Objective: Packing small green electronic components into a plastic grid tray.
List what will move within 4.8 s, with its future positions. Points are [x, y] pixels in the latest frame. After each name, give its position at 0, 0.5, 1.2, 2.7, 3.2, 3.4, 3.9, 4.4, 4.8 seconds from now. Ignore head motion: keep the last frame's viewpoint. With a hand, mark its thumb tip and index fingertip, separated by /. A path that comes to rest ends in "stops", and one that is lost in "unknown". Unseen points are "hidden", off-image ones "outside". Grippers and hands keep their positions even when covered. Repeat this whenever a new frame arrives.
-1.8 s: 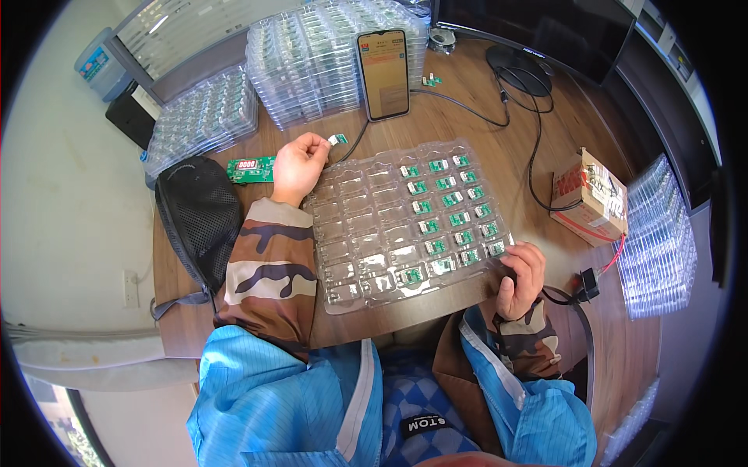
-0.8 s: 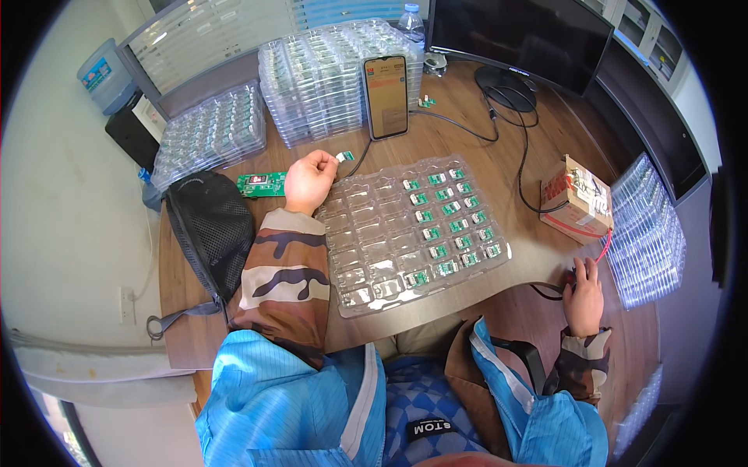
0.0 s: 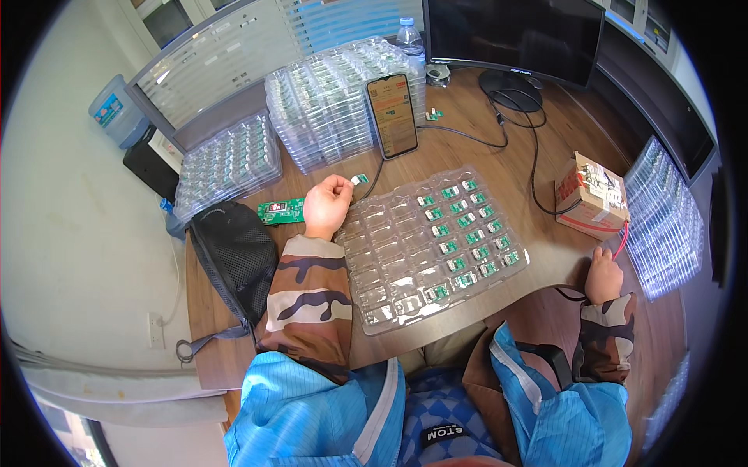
small green circuit board: [361, 179] [360, 180] [359, 182] [359, 191] [365, 184] [371, 178] [379, 170] [380, 169] [391, 160]
right hand: [597, 266]/[599, 259] [598, 268]/[599, 260] [599, 271]/[600, 261] [603, 288]/[603, 270] [605, 284]/[604, 269] [605, 275]/[603, 263] [590, 255]/[591, 234] [375, 176]/[376, 167] [387, 161]/[388, 158]

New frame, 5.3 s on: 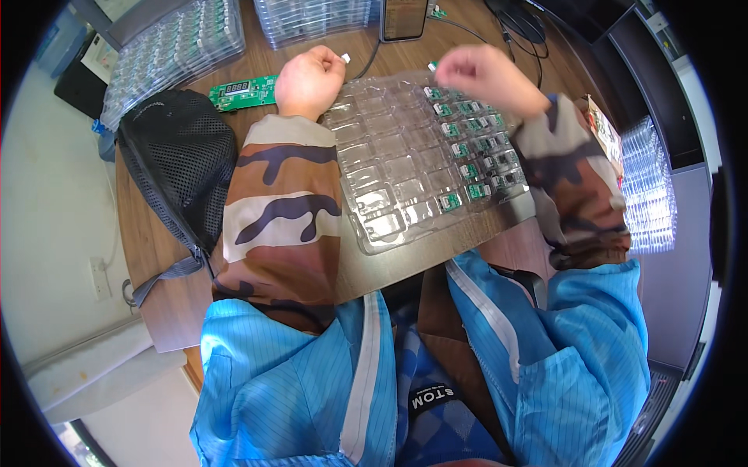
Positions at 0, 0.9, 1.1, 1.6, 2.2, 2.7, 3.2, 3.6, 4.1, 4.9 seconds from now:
small green circuit board: [449, 202] [439, 103] [395, 49] [359, 54] [355, 56] [354, 56] [357, 54] [351, 60] stops
right hand: [452, 89]/[448, 85] [440, 105]/[430, 98] [392, 52]/[384, 48] [363, 52]/[361, 52] [361, 55]/[359, 55] [357, 57]/[356, 55] [574, 185]/[580, 177] [580, 213]/[581, 209] stops

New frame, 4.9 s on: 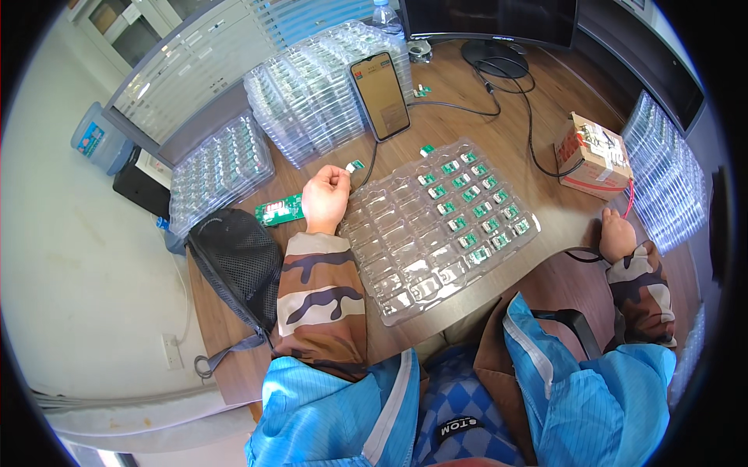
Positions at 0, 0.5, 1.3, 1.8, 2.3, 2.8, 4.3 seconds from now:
small green circuit board: [427, 149] [427, 149] [427, 149] [427, 149] [427, 149] [424, 148] [675, 145]
small green circuit board: [355, 166] [355, 166] [355, 171] [358, 175] [358, 171] [360, 171] [323, 177]
white test cable plug: [349, 169] [348, 169] [349, 174] [350, 178] [350, 174] [352, 174] [317, 178]
left hand: [346, 173]/[344, 176] [345, 174]/[343, 176] [344, 179]/[341, 183] [346, 184]/[344, 187] [345, 180]/[344, 183] [346, 181]/[344, 184] [315, 180]/[314, 187]
right hand: [609, 234]/[608, 220] [608, 234]/[608, 223] [457, 155]/[453, 129] [392, 122]/[396, 99] [431, 122]/[431, 119] [429, 153]/[429, 147] [669, 146]/[670, 143]

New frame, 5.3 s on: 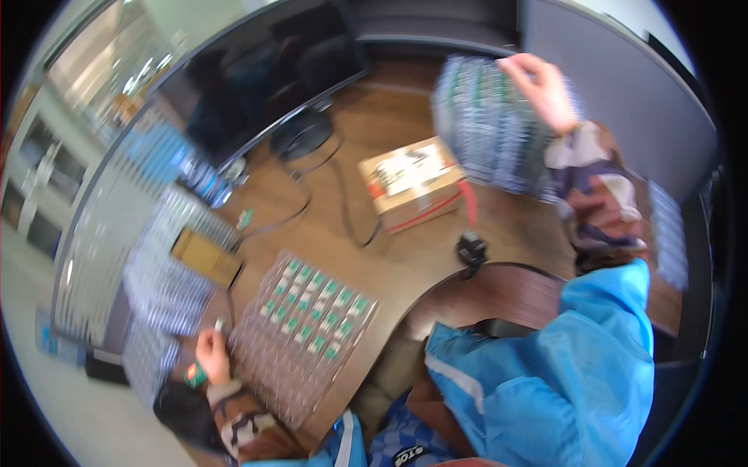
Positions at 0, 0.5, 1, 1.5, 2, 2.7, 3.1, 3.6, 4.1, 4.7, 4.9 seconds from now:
small green circuit board: [220, 323] [226, 314] [230, 312] stops
white test cable plug: [217, 328] [223, 319] stops
left hand: [216, 332]/[219, 336] [221, 322]/[225, 325] stops
right hand: [501, 65]/[503, 67] [354, 282]/[352, 278] [345, 275]/[333, 263] [343, 286]/[329, 266] [343, 290]/[330, 270] [344, 286]/[330, 269] [345, 281]/[332, 269] [344, 283]/[332, 269] [355, 277]/[347, 269] [482, 235]/[472, 222] [481, 229]/[475, 220]

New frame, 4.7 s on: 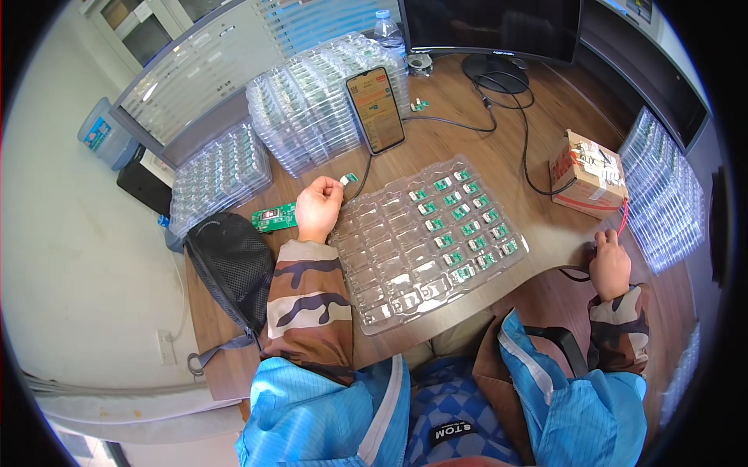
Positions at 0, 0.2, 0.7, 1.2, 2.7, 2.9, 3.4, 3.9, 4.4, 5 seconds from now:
small green circuit board: [349, 179] [347, 179] [347, 180] hidden [346, 184] [346, 184] [348, 180] [355, 178] [345, 181] [369, 163]
right hand: [599, 257]/[599, 240] [598, 252]/[599, 241] [597, 247]/[597, 238] [596, 245]/[596, 238] [609, 259]/[605, 244] [610, 262]/[606, 244] [610, 257]/[607, 239] [410, 190]/[409, 181] [350, 181]/[346, 176] [376, 158]/[376, 157]

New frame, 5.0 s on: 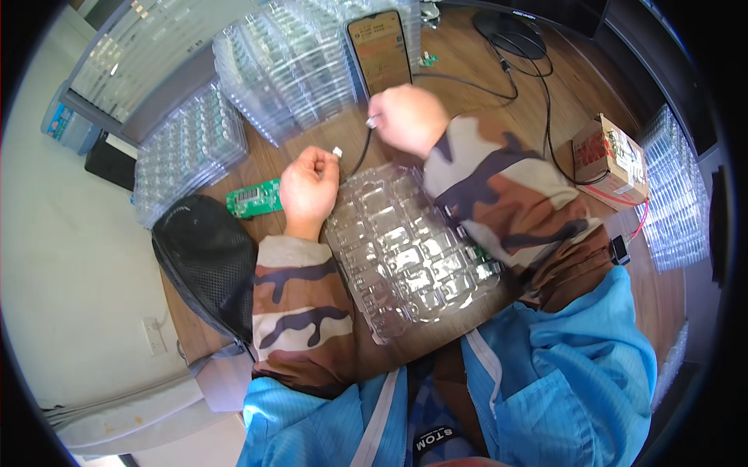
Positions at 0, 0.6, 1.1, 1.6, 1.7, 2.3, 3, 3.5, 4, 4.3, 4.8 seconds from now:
small green circuit board: [373, 121] [434, 112] [440, 117] stops
small green circuit board: [435, 167] [435, 167] [433, 169] [431, 165] [419, 138] [349, 133] [347, 138] [346, 140] stops
right hand: [382, 116]/[381, 115] [444, 112]/[441, 108] [441, 172]/[438, 162] [440, 159]/[436, 152] [427, 143]/[422, 137] [357, 132]/[355, 127] [355, 135]/[355, 128] [353, 138]/[352, 130] [604, 236]/[609, 229] [612, 241]/[612, 235] [616, 247]/[615, 240]

